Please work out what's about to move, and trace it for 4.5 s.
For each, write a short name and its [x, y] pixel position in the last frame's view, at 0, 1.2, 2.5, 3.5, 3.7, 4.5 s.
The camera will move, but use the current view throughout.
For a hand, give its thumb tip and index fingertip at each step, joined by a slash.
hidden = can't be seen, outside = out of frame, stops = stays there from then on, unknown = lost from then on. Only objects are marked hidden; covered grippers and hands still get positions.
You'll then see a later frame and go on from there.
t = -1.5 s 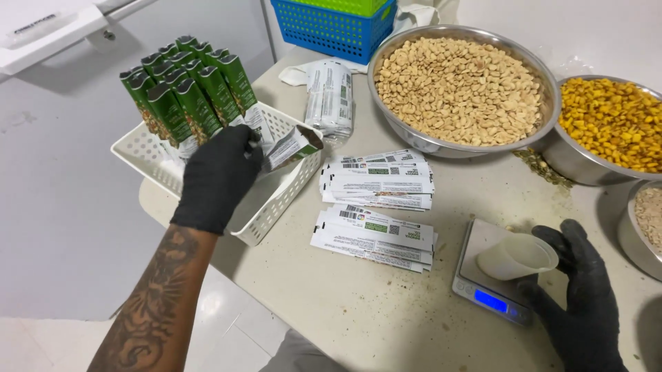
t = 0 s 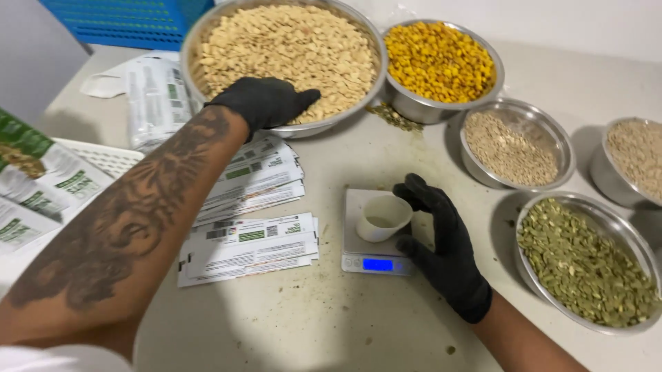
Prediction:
left hand: [320, 91]/[283, 109] [419, 144]/[387, 186] [323, 164]/[326, 154] [318, 170]/[326, 165] [319, 170]/[328, 165] [323, 175]/[329, 174]
right hand: [396, 242]/[411, 182] [384, 238]/[394, 198] unknown

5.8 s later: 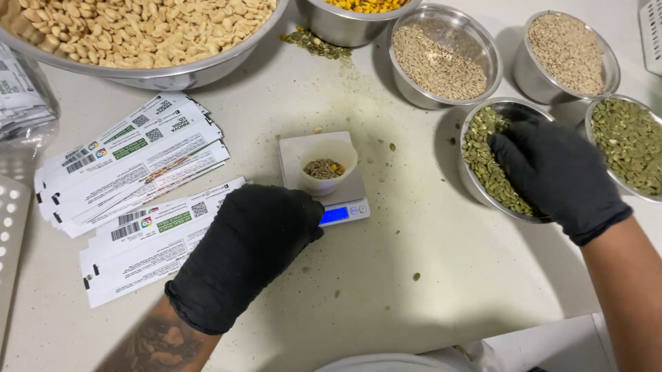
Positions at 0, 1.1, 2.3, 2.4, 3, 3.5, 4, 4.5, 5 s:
small translucent plastic cup: [327, 167] [327, 167] [327, 167] [327, 167] [327, 167] [325, 167] [320, 180] [363, 97] [337, 158]
green and white snack pouch: [157, 238] [157, 238] [157, 238] [157, 238] [200, 223] [210, 219] [220, 311] outside outside
left hand: [311, 228]/[299, 230] [247, 140]/[253, 138] [252, 143]/[257, 153] [261, 165]/[262, 165] [238, 223]/[222, 209] [223, 209]/[211, 189] [274, 213]/[268, 218] outside outside
right hand: [495, 137]/[502, 133] [313, 49]/[352, 117] [301, 62]/[351, 127] [315, 61]/[356, 125] [493, 155]/[501, 148] [311, 206]/[310, 135] [358, 189]/[284, 144] [360, 151]/[368, 37] [368, 174]/[372, 99]

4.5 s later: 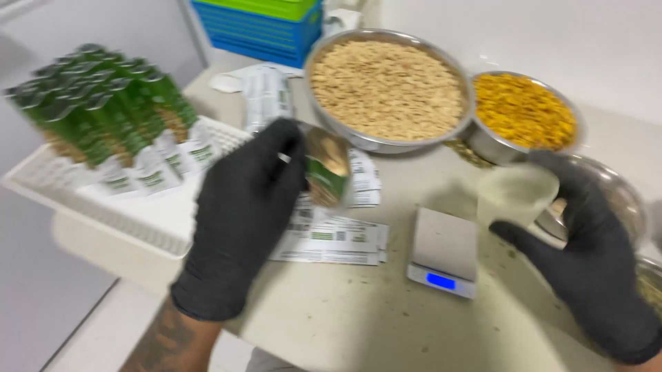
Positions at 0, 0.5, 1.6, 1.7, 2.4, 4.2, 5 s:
small translucent plastic cup: [514, 196] [463, 235] [463, 235] [463, 235] [455, 241] stops
green and white snack pouch: [323, 174] [142, 166] hidden hidden hidden hidden hidden
left hand: [298, 153]/[301, 149] [130, 123]/[132, 128] [362, 52]/[368, 62] [364, 53]/[370, 64] [523, 176]/[507, 204] [432, 201]/[436, 190] [430, 203]/[433, 186]
right hand: [496, 231]/[531, 163] [480, 260]/[506, 205] [491, 251]/[510, 206] [488, 251]/[507, 206] [445, 255]/[457, 232] unknown

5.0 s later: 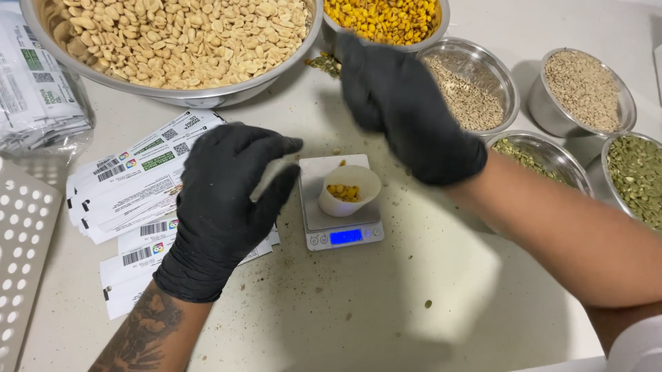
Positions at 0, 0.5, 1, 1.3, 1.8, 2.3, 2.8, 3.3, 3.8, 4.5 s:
left hand: [301, 169]/[299, 143] [332, 171]/[339, 141] [349, 148]/[346, 149] [367, 164]/[368, 142] [344, 211]/[344, 167] [297, 164]/[301, 139] [300, 169]/[307, 146] [286, 166]/[295, 145] [290, 164]/[295, 148] [289, 142]/[299, 144]
right hand: [350, 53]/[374, 114] [441, 52]/[459, 79] [474, 33]/[482, 67] [418, 40]/[437, 113] [371, 87]/[348, 79] [508, 145]/[522, 173] [563, 112]/[567, 150] [355, 75]/[380, 144] [361, 76]/[392, 139] [522, 179]/[537, 159]

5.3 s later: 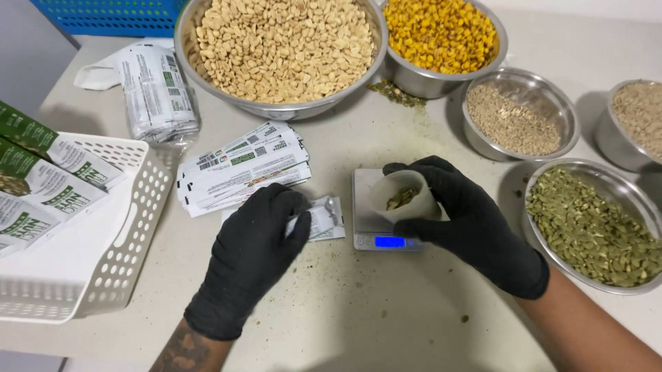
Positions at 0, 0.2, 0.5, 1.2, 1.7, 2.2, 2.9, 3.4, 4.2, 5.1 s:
small translucent plastic cup: [403, 198] [403, 200] [396, 181] [406, 188] [403, 189] [403, 189] [403, 189] [401, 194] [395, 196] [395, 196]
green and white snack pouch: [305, 220] [327, 227] [344, 233] outside outside hidden hidden hidden hidden hidden
left hand: [307, 215]/[303, 208] [322, 213]/[324, 204] [335, 215]/[338, 205] outside [52, 215]/[62, 237] [301, 229]/[296, 231] [294, 25]/[282, 56] [395, 78]/[410, 90] [292, 92]/[294, 86] [331, 158]/[337, 156]
right hand: [392, 229]/[395, 172] [397, 231]/[391, 165] [410, 205]/[365, 159] [409, 209]/[419, 149] [426, 216]/[437, 148] [451, 203]/[437, 150] [447, 187]/[423, 148] [387, 215]/[397, 177] [450, 91]/[450, 72] outside/[460, 28]

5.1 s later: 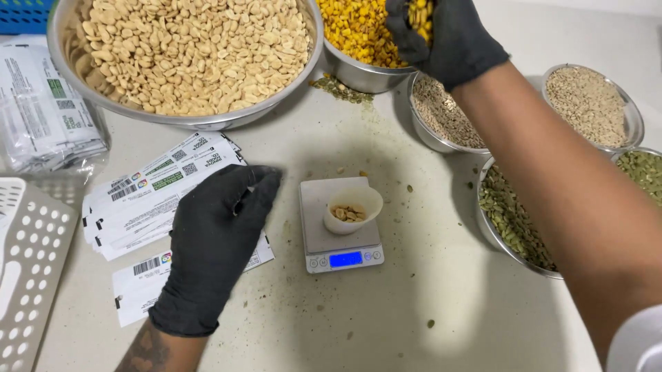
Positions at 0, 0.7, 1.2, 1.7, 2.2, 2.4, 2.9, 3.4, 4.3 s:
right hand: outside/[402, 19] [392, 94]/[378, 126] [446, 69]/[437, 79] [374, 110]/[407, 153] [380, 75]/[409, 134] [443, 76]/[438, 102] [515, 174]/[516, 201] [514, 123]/[535, 188] [344, 112]/[388, 170]

